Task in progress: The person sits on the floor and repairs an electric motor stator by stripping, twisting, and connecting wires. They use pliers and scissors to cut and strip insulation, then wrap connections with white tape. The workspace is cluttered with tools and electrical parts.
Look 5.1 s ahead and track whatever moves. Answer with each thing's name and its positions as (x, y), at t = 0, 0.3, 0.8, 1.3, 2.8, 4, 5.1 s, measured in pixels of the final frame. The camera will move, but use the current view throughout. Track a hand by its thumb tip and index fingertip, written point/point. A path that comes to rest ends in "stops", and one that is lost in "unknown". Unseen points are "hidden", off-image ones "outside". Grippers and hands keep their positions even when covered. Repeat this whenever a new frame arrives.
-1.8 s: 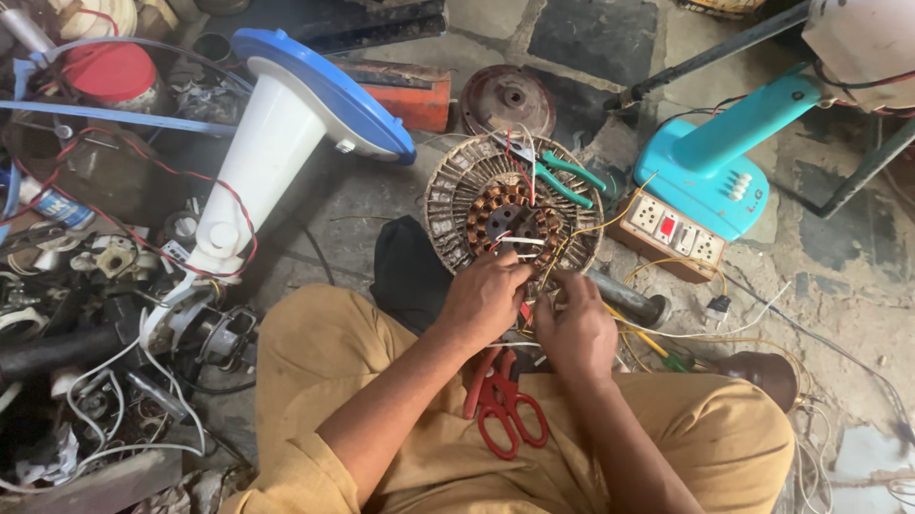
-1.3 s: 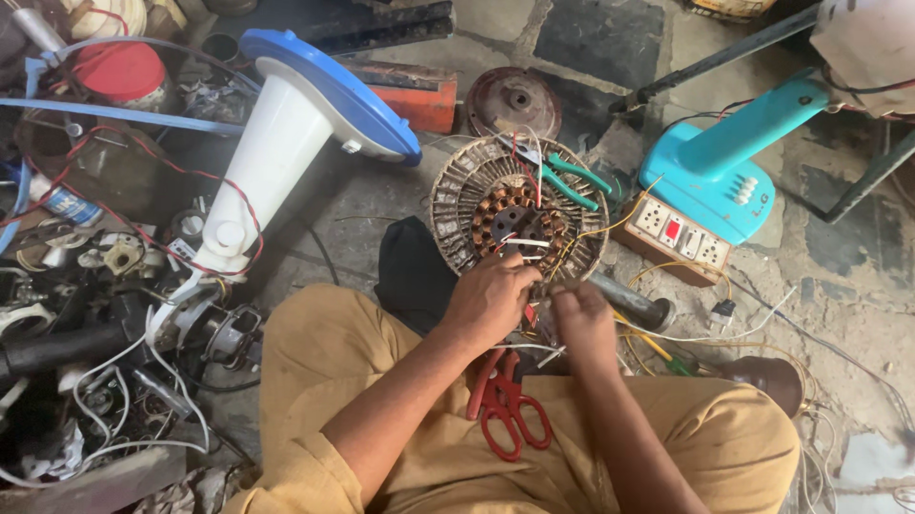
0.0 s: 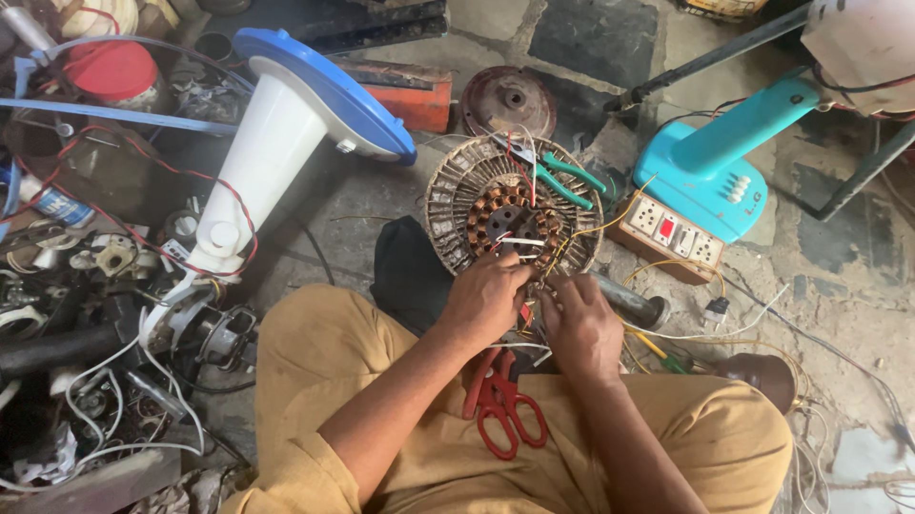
red scissors: (506, 405) (506, 405) (506, 405) (507, 395) (552, 374) (513, 378) (513, 378)
yellow test lead wire: (589, 230) (589, 230) (590, 231) (597, 233) (594, 231) (599, 261) (605, 261)
left hand: (521, 290)/(529, 278) (523, 284)/(532, 278) (526, 287)/(533, 277) (549, 277)/(549, 271) (548, 274)/(545, 266) (512, 287)/(524, 271) (513, 280)/(513, 272)
right hand: (547, 299)/(556, 288) (551, 287)/(545, 290) (554, 281)/(541, 290) (494, 431)/(522, 401) (546, 382)/(530, 391) (542, 304)/(549, 290) (535, 272)/(528, 282)

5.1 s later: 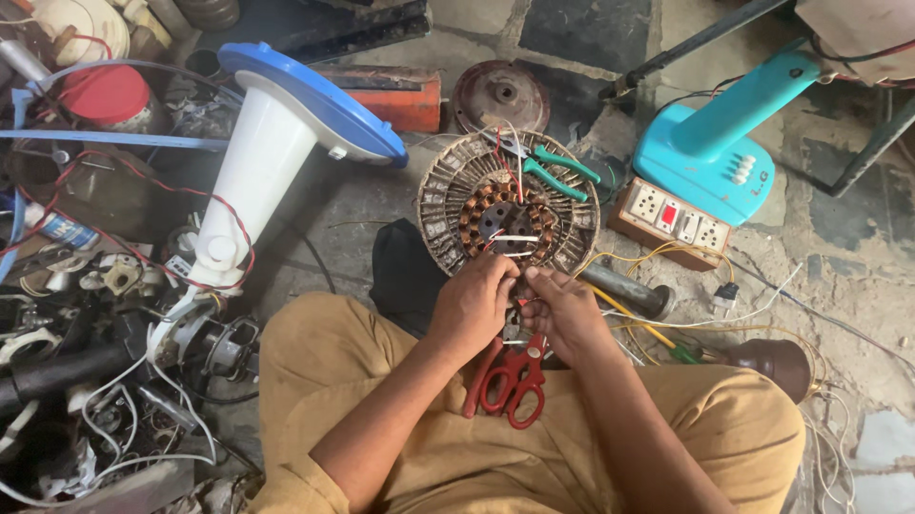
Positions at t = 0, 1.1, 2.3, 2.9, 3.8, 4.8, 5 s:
thin black cord: hidden hidden (507, 259) (530, 263) (522, 262) stops
left hand: (511, 280)/(510, 272) (489, 276)/(487, 263) (490, 254)/(488, 239) (490, 283)/(501, 271) (511, 272)/(511, 259) (519, 266)/(513, 262) (517, 266)/(513, 259)
right hand: (536, 270)/(530, 280) (538, 271)/(530, 279) (516, 271)/(517, 258) (552, 272)/(551, 253) (533, 262)/(532, 252) stops

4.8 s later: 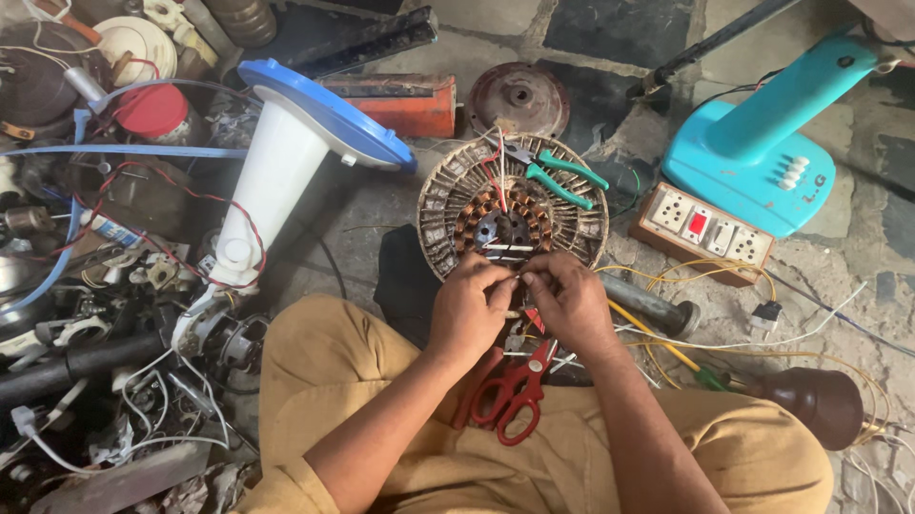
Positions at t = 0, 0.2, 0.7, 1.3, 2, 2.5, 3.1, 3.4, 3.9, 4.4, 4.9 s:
left hand: (513, 282)/(508, 277) (511, 281)/(508, 274) (514, 279)/(510, 275) (512, 281)/(507, 273) (516, 278)/(510, 276) (517, 280)/(513, 277) (517, 277)/(516, 267) (517, 276)/(514, 267) (519, 275)/(516, 264) (495, 277)/(503, 232) (488, 270)/(486, 261)
right hand: (530, 279)/(531, 270) (528, 280)/(530, 269) (528, 279)/(530, 269) (530, 280)/(529, 271) (529, 279)/(530, 270) (533, 276)/(535, 269) (532, 277)/(533, 267) (533, 275)/(533, 265) (536, 274)/(536, 261) (514, 300)/(516, 284) (532, 287)/(542, 247)

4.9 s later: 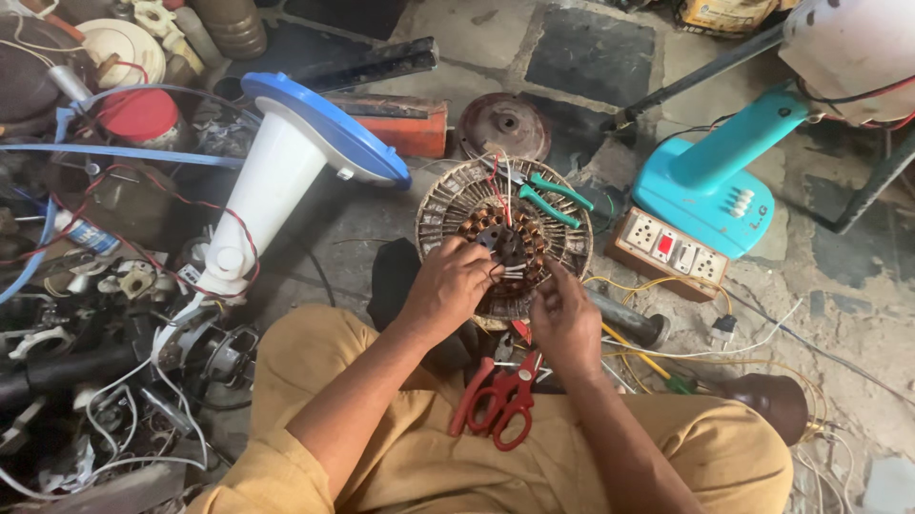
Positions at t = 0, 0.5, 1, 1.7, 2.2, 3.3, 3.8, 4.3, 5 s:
copper-wound motor stator: (506, 250) (498, 246) (498, 242) (508, 250) (513, 247) (501, 228) (523, 246) (524, 248) (507, 248)
thin black cord: (523, 271) (496, 264) (474, 248) (466, 279) hidden hidden hidden hidden hidden
left hand: (496, 278)/(495, 270) (476, 276)/(478, 263) (435, 247)/(440, 234) (446, 293)/(451, 281) (489, 252)/(482, 226) (493, 209)/(491, 201) (531, 227)/(527, 219) (531, 223)/(521, 203) (491, 248)/(521, 229)
right hand: (535, 295)/(546, 257) (510, 283)/(509, 269) (520, 272)/(520, 256) (668, 272)/(667, 265) (637, 269)/(637, 260) (590, 325)/(587, 319) (571, 318)/(581, 318) (586, 294)/(599, 280) (510, 255)/(524, 234)

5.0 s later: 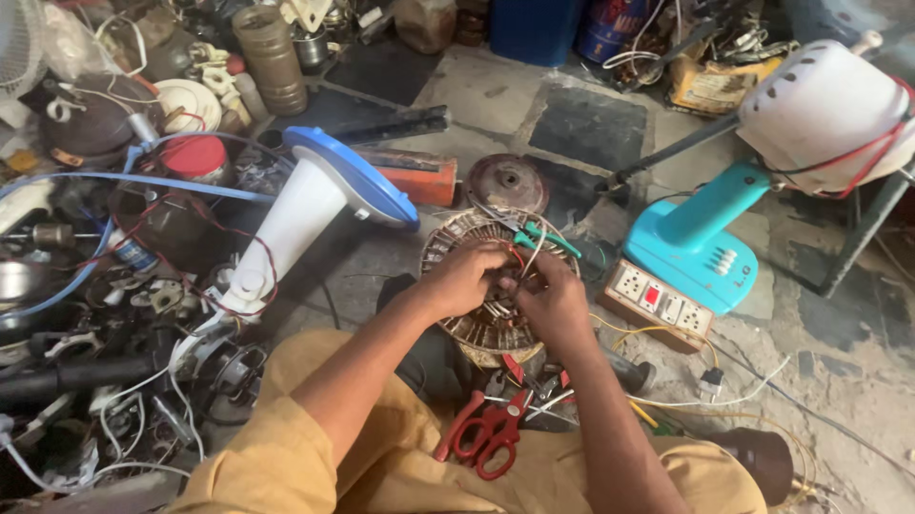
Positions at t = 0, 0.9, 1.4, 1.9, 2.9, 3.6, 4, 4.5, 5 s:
copper-wound motor stator: (505, 280) (508, 281) (518, 280) (520, 281) (511, 281) (513, 278) (507, 279) (520, 280) (525, 279)
thin black cord: hidden (504, 277) (515, 274) (528, 276) (513, 280) (510, 284) (488, 288) (497, 301) (505, 298)
left hand: (491, 277)/(518, 261) (482, 288)/(477, 267) (479, 285)/(484, 272) (488, 282)/(493, 271) (478, 289)/(479, 269) (482, 296)/(482, 279) (479, 291)/(481, 279) (498, 291)/(493, 280) (493, 288)/(495, 277)
right hand: (507, 284)/(520, 267) (522, 276)/(526, 264) (541, 271)/(546, 261) (554, 266)/(556, 257) (537, 271)/(545, 265) (509, 267)/(510, 255) (496, 262)/(498, 251) (518, 262)/(526, 243) (528, 262)/(535, 253)

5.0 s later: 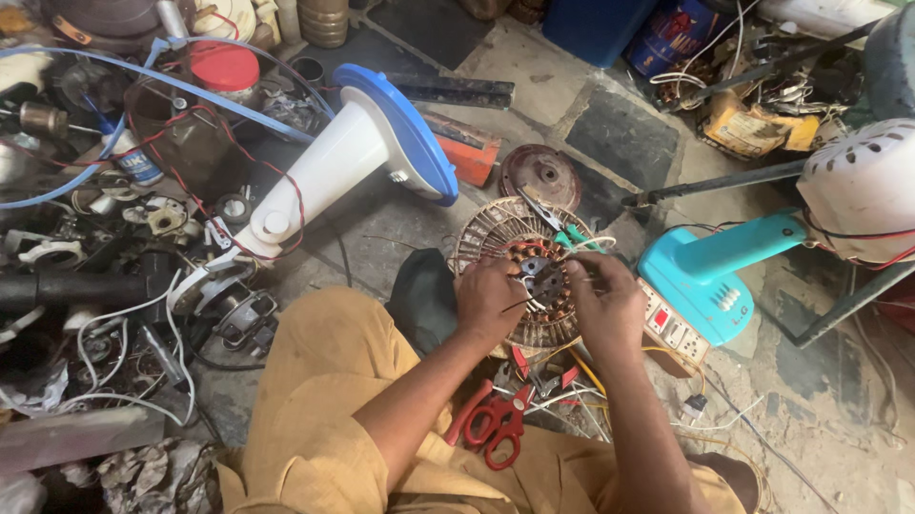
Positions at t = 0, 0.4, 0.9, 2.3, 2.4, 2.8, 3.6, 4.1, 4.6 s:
left hand: (514, 283)/(517, 272) (514, 276)/(524, 269) (508, 297)/(527, 285) (547, 313)/(548, 297) (545, 312)/(544, 299) (537, 301)/(530, 293) (540, 299)/(535, 286) (532, 298)/(537, 287) (530, 312)/(536, 293)
right hand: (569, 268)/(575, 259) (575, 259)/(580, 253) (567, 300)/(576, 284) (545, 363)/(543, 362) (545, 361)/(544, 359) (554, 367)/(554, 366) (562, 373)/(561, 374) (544, 323)/(545, 312) (543, 316)/(554, 308)

